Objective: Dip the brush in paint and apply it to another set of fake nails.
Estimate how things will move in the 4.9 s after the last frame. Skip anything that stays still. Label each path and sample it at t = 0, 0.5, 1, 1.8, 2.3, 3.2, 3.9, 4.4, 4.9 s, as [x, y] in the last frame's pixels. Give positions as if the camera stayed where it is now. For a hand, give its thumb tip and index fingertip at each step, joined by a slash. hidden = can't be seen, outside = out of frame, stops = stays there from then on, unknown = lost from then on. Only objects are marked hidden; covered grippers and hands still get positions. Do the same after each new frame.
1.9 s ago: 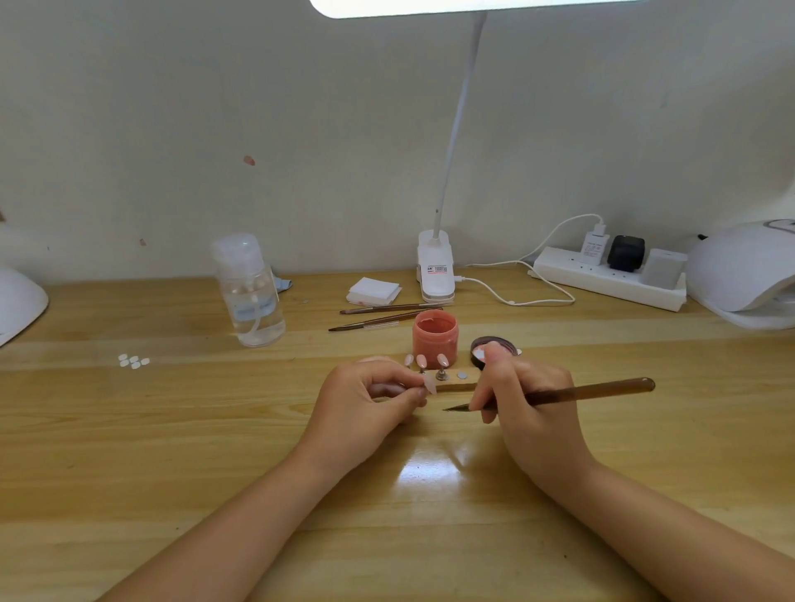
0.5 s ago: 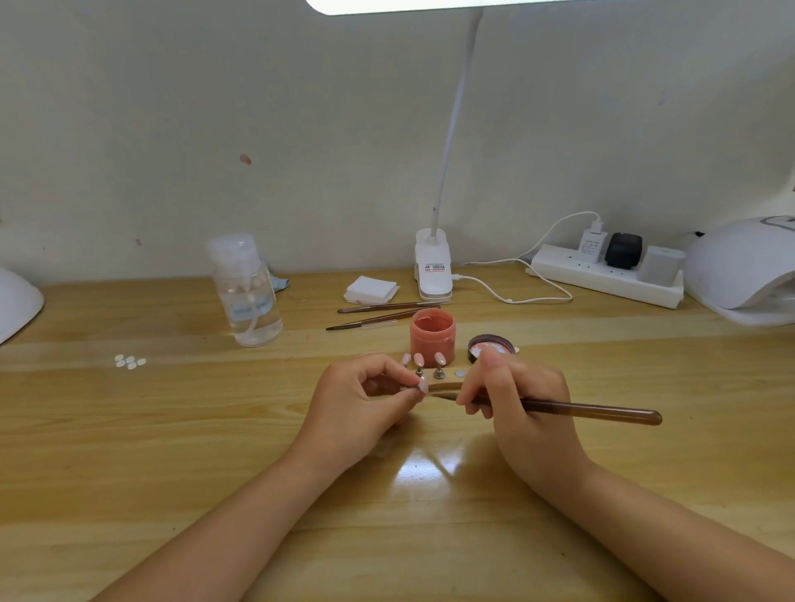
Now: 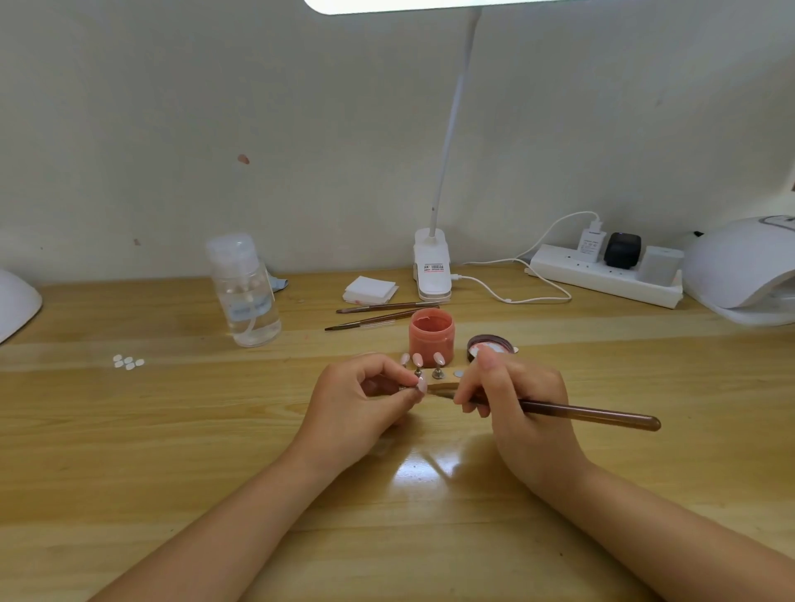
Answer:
brown nail brush: [547, 408] [544, 403] [540, 396] [542, 400] [517, 402] [533, 409] [546, 412] [540, 411] [537, 405]
left hand: [426, 390]/[424, 389] [424, 389]/[421, 388] [425, 389]/[421, 388] [424, 390]/[422, 388] [431, 385]/[441, 378] [421, 389]/[437, 380] stops
right hand: [483, 348]/[452, 398] [487, 342]/[457, 391] [485, 339]/[459, 386] [482, 345]/[457, 400] [439, 356]/[439, 360] [473, 346]/[445, 390] [485, 347]/[455, 399] [481, 345]/[451, 394] [480, 345]/[448, 391]

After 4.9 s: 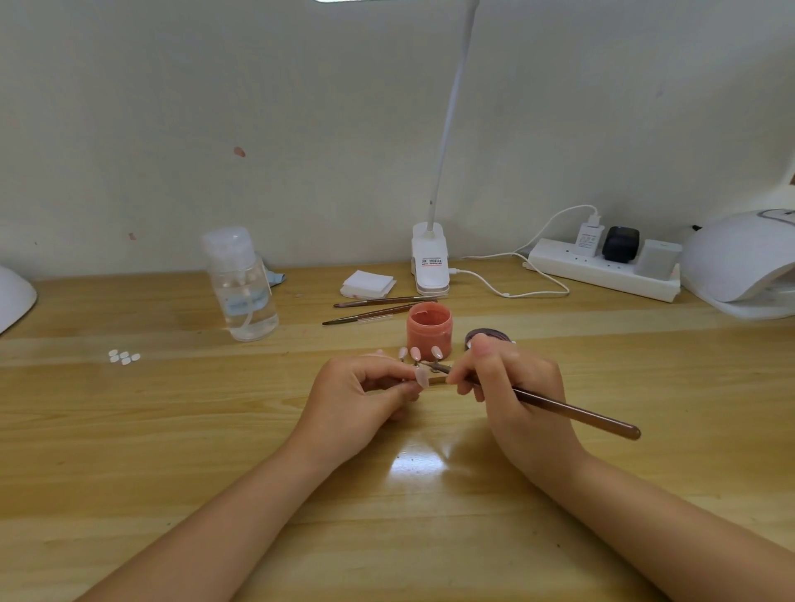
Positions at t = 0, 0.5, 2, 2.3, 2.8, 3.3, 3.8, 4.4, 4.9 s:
brown nail brush: [534, 398] [533, 393] [483, 261] [454, 270] [482, 251] [506, 251] [537, 343] [527, 404] [526, 409]
right hand: [478, 339]/[446, 384] [480, 333]/[452, 384] [426, 262]/[457, 282] [405, 283]/[434, 297] [440, 249]/[463, 274] [470, 249]/[486, 272] [471, 290]/[458, 326] [462, 340]/[443, 379] [463, 346]/[447, 390]

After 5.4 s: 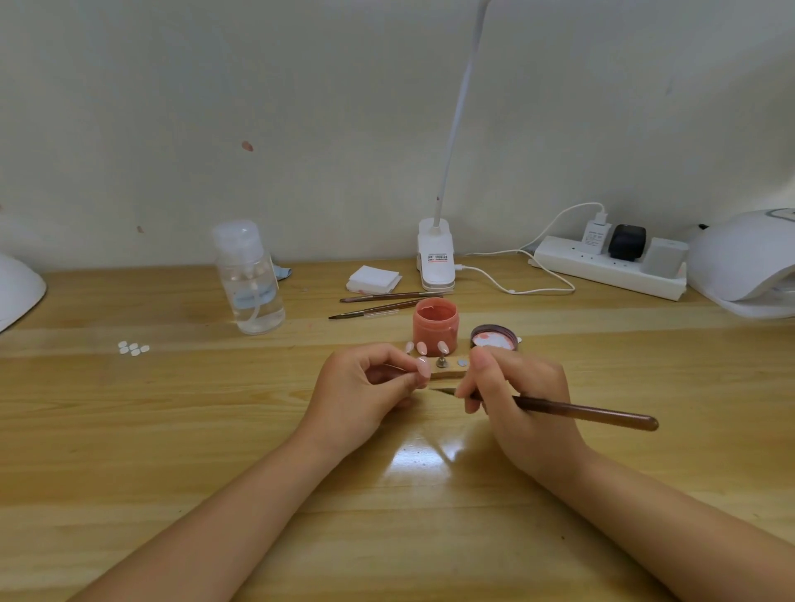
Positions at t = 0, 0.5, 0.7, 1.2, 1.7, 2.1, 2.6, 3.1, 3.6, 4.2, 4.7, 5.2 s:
brown nail brush: [544, 406] [550, 401] [536, 392] [541, 387] [534, 395] [532, 395] [536, 396] [546, 392] [549, 392] [539, 390] stops
right hand: [476, 343]/[459, 395] [484, 339]/[461, 389] [477, 334]/[453, 377] [482, 333]/[457, 377] [467, 335]/[453, 374] [462, 334]/[450, 366] [467, 338]/[455, 383] [479, 338]/[462, 392] [486, 337]/[467, 389] [482, 328]/[459, 369] stops

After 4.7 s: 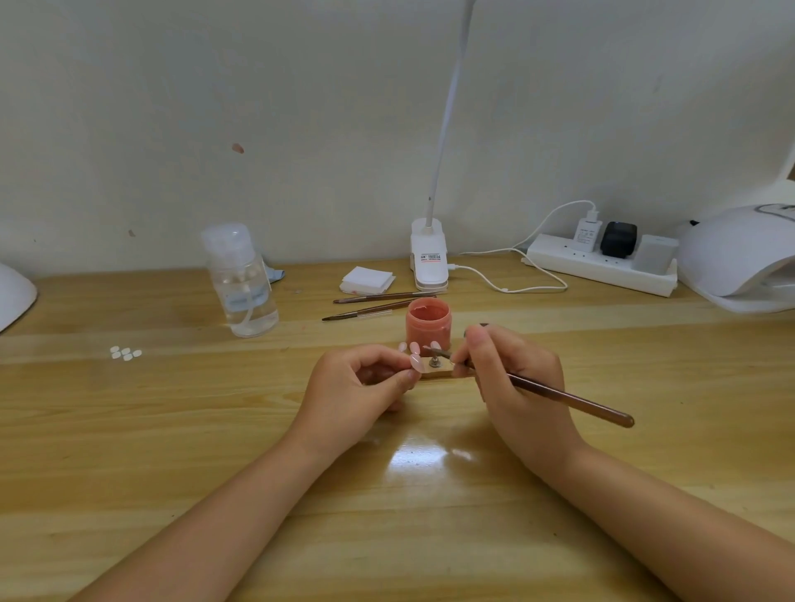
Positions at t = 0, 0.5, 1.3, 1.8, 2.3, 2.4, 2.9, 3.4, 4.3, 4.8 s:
brown nail brush: [530, 385] [526, 383] [487, 382] [490, 384] [518, 364] [525, 362] [510, 362] [512, 352] [458, 349] [458, 349]
fake nail on a metal peg: [416, 364] [416, 365] [417, 361] [421, 363] [454, 336] [460, 342] [457, 355] [454, 355] [438, 308] [460, 330]
wooden holder with pink fake nails: [432, 370] [432, 370] [432, 370] [432, 370] [432, 370] [432, 370] [432, 370] [415, 367] [398, 324] [417, 337]
left hand: [419, 375]/[430, 369] [423, 372]/[428, 366] [422, 372]/[428, 361] [431, 379]/[432, 364] [425, 363]/[414, 330] [401, 344]/[388, 304] [402, 373]/[374, 298] [385, 367]/[382, 306] [363, 336]/[349, 288] [381, 345]/[373, 290]
right hand: [473, 327]/[454, 366] [472, 325]/[450, 365] [410, 386]/[434, 348] [412, 373]/[435, 346] [445, 338]/[467, 325] [457, 337]/[476, 324] [453, 349]/[462, 338] [482, 334]/[471, 320] [483, 356]/[433, 334] [454, 353]/[447, 316]

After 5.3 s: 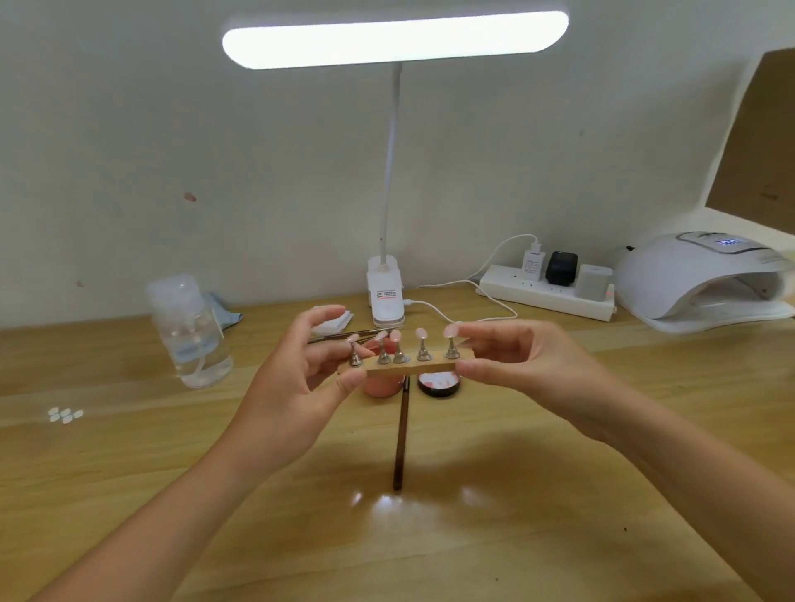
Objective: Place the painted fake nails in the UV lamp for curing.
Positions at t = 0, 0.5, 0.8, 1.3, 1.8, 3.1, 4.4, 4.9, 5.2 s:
brown nail brush: [402, 432] [402, 432] [402, 432] [402, 432] [402, 432] [402, 432] [402, 432] [441, 404] [243, 331]
fake nail on a metal peg: [452, 343] [641, 343] [731, 354] outside hidden hidden hidden hidden hidden
wooden holder with pink fake nails: [406, 362] [612, 341] [702, 345] outside [756, 298] [726, 296] [726, 296] hidden hidden
left hand: [367, 373]/[357, 313] [552, 346]/[553, 288] [634, 347]/[614, 290] [617, 322]/[629, 298] [643, 332]/[676, 315] [732, 239]/[705, 228] [308, 365]/[317, 378] [287, 353]/[302, 360] [156, 322]/[205, 363]
right hand: [454, 373]/[442, 334] [656, 372]/[657, 325] [746, 379]/[773, 344] outside [753, 304]/[778, 304] [778, 307]/[786, 303] [441, 401]/[413, 399] [425, 381]/[420, 379] [210, 284]/[232, 305]

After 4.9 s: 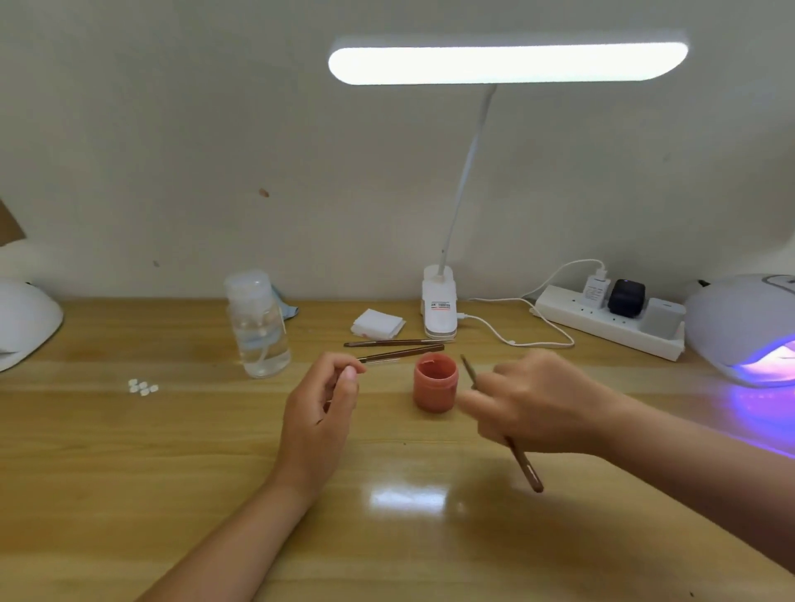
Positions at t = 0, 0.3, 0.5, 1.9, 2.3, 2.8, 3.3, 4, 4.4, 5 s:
brown nail brush: [508, 439] [385, 356] [278, 347] [203, 393] [201, 390] [218, 387] [233, 383] [230, 387] [231, 383] [230, 380]
wooden holder with clear fake nails: hidden outside outside outside outside [82, 421] [108, 420] stops
left hand: [357, 366]/[368, 373] [246, 325]/[287, 369] [34, 266]/[108, 298] outside outside [67, 458]/[35, 452] outside outside outside outside
right hand: [485, 407]/[482, 406] [304, 299]/[322, 321] [209, 277]/[207, 332] [128, 341]/[109, 383] [129, 339]/[115, 384] [158, 327]/[143, 370] [178, 330]/[158, 367] stops

